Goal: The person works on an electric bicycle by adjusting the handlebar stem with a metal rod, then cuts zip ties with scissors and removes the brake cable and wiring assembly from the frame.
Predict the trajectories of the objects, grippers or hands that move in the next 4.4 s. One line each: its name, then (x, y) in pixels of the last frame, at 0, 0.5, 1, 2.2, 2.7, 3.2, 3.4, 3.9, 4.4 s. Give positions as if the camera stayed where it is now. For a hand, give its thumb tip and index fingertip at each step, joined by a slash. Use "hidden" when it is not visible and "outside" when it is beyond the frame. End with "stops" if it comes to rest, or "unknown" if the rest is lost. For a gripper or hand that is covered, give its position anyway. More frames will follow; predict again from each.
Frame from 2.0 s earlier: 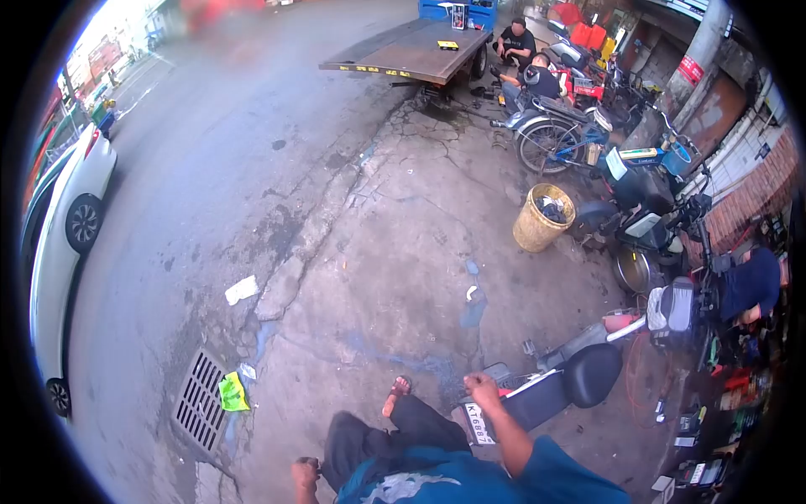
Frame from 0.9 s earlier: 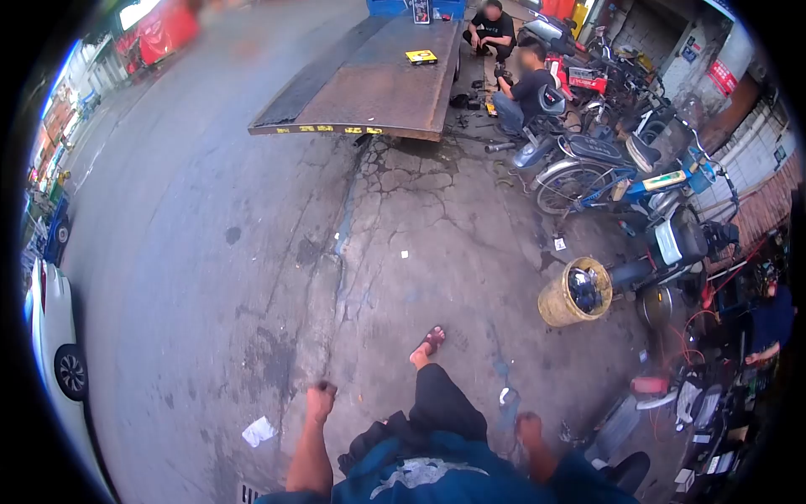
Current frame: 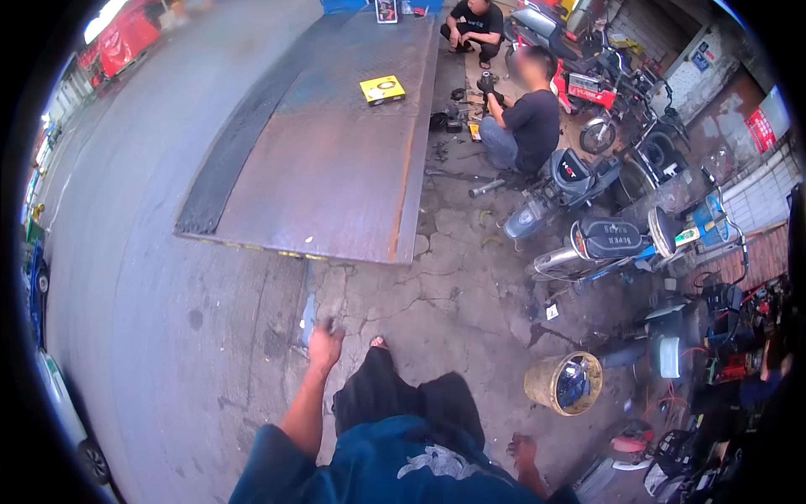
metal T-handle socket wrench: hidden hidden hidden hidden (424, 142) (421, 146) (428, 143) (473, 137) (521, 150)
left hand: (343, 330)/(330, 318) (376, 226)/(350, 214) (379, 227)/(356, 217) (424, 113)/(412, 106) (422, 120)/(409, 115) (424, 117)/(412, 112) (426, 116)/(412, 112) (425, 117)/(413, 110) (484, 157)/(480, 156)
right hand: (516, 433)/(515, 439) (530, 320)/(529, 323) (522, 158)/(523, 163) (489, 149)/(491, 155) (438, 167)/(437, 168) (425, 158)/(425, 158) (426, 155)/(427, 156) (471, 160)/(465, 163) (510, 176)/(504, 175)

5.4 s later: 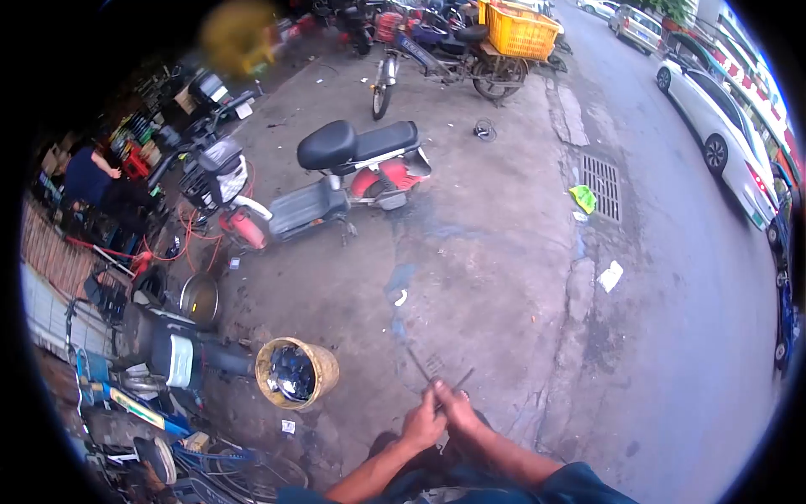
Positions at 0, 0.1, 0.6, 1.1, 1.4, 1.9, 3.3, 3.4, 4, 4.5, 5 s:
metal T-handle socket wrench: (428, 377) (461, 324) (511, 119) (505, 52) (473, 18) outside outside stops
left hand: (441, 411)/(432, 385) (469, 374)/(459, 347) (482, 137)/(489, 144) (484, 64)/(488, 68) (445, 36)/(448, 38) (435, 11)/(435, 14) outside/(407, 2) stops
right hand: (435, 388)/(429, 389) (468, 345)/(463, 346) (547, 146)/(534, 149) (534, 79)/(529, 83) (488, 40)/(483, 44) (448, 13)/(445, 16) outside/(392, 0) outside outside stops

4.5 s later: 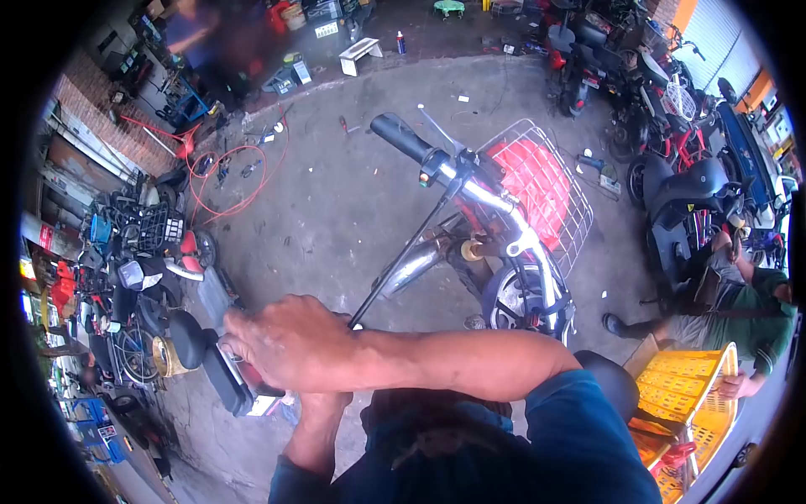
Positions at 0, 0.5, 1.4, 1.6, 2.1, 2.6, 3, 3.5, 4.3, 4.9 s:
left hand: (337, 335)/(340, 325) (342, 348)/(358, 332) (313, 341)/(340, 349) (327, 353)/(335, 348) (315, 359)/(328, 361) (320, 356)/(328, 358) (314, 341)/(324, 343) (319, 350)/(338, 354) (344, 372)/(328, 373) (334, 361)/(336, 352)
right hand: (232, 348)/(250, 337) (354, 269)/(369, 240) (399, 255)/(378, 261) (401, 260)/(385, 266) (396, 258)/(377, 263) (401, 255)/(381, 264) (397, 255)/(377, 263) (400, 261)/(379, 266) (393, 267)/(379, 268) (394, 269)/(380, 275)

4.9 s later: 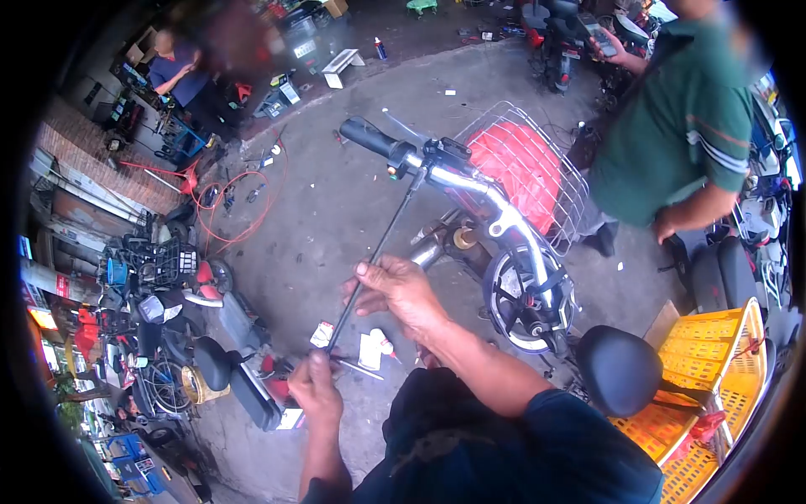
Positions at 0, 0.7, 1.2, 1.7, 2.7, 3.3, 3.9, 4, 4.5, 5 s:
metal T-handle socket wrench: (371, 262) (365, 266) (370, 264) (366, 263) (368, 264) (367, 273) (350, 289) (350, 289) (374, 277) (386, 305)
left hand: (321, 356)/(324, 349) (295, 349)/(333, 363) (308, 361)/(339, 371) (299, 356)/(321, 361) (339, 392)/(303, 381) (307, 362)/(307, 347) (343, 336)/(322, 311) (336, 331)/(330, 314) (354, 315)/(348, 308) (359, 414)/(377, 368)
right hand: (363, 264)/(355, 271) (360, 265)/(346, 273) (356, 265)/(344, 274) (357, 271)/(343, 278) (349, 278)/(350, 286) (360, 274)/(345, 276) (346, 266)/(359, 286) (372, 243)/(373, 271) (425, 166)/(410, 166) (427, 177)/(411, 177)

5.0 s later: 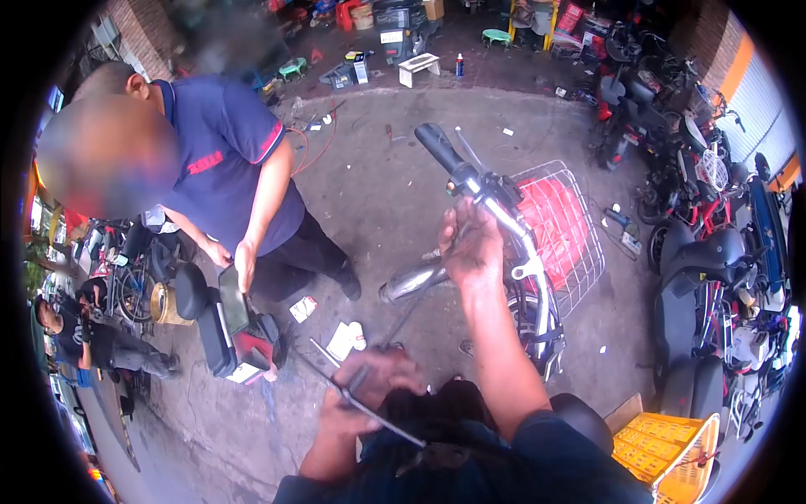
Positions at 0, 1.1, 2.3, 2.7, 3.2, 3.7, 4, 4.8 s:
metal T-handle socket wrench: (413, 302) (417, 287) (399, 252) (407, 253) (394, 270) (403, 266) (407, 269) (417, 272)
left hand: (359, 392)/(388, 355) (390, 345)/(389, 320) (331, 279)/(334, 271) (302, 296)/(340, 308) (312, 333)/(328, 325) (321, 327)/(355, 334) (345, 344)/(349, 344) (358, 346)/(364, 347)
right hand: (482, 204)/(469, 199) (485, 212)/(474, 215) (498, 168)/(500, 180) (509, 164)/(516, 177) (422, 234)/(412, 250) (417, 240)/(406, 260) (412, 249)/(404, 268) (413, 255)/(405, 274)

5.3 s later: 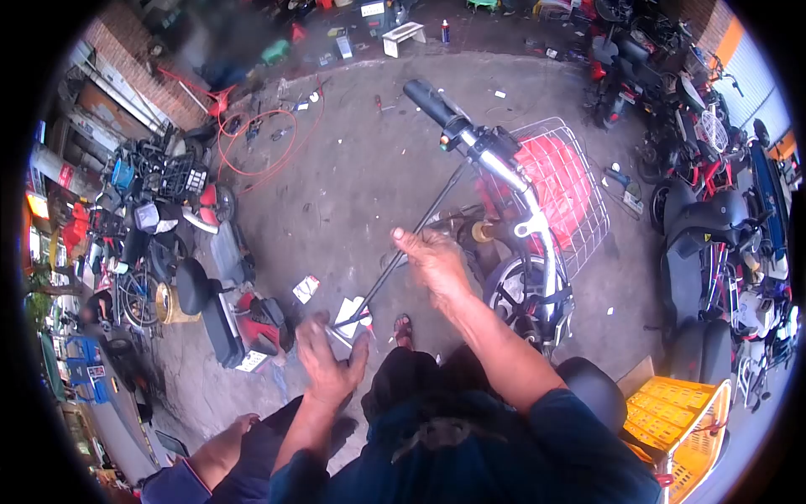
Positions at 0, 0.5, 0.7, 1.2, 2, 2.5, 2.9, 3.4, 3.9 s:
metal T-handle socket wrench: (403, 249) (392, 242) (393, 248) (391, 245) (395, 230) (410, 238) (349, 290) (377, 210) (397, 199)
left hand: (359, 337)/(319, 319) (319, 302)/(348, 305) (333, 339)/(323, 325) (345, 313)/(348, 307) (344, 333)/(339, 300) (392, 315)/(374, 283) (334, 330)/(344, 321) (374, 227)/(382, 231) (395, 215)/(400, 221)
right hand: (397, 230)/(411, 248) (392, 233)/(389, 247) (389, 233)/(392, 249) (386, 223)/(396, 242) (381, 227)/(396, 249) (398, 230)/(399, 245) (429, 264)/(424, 280) (447, 253)/(439, 260) (482, 291)/(475, 292)

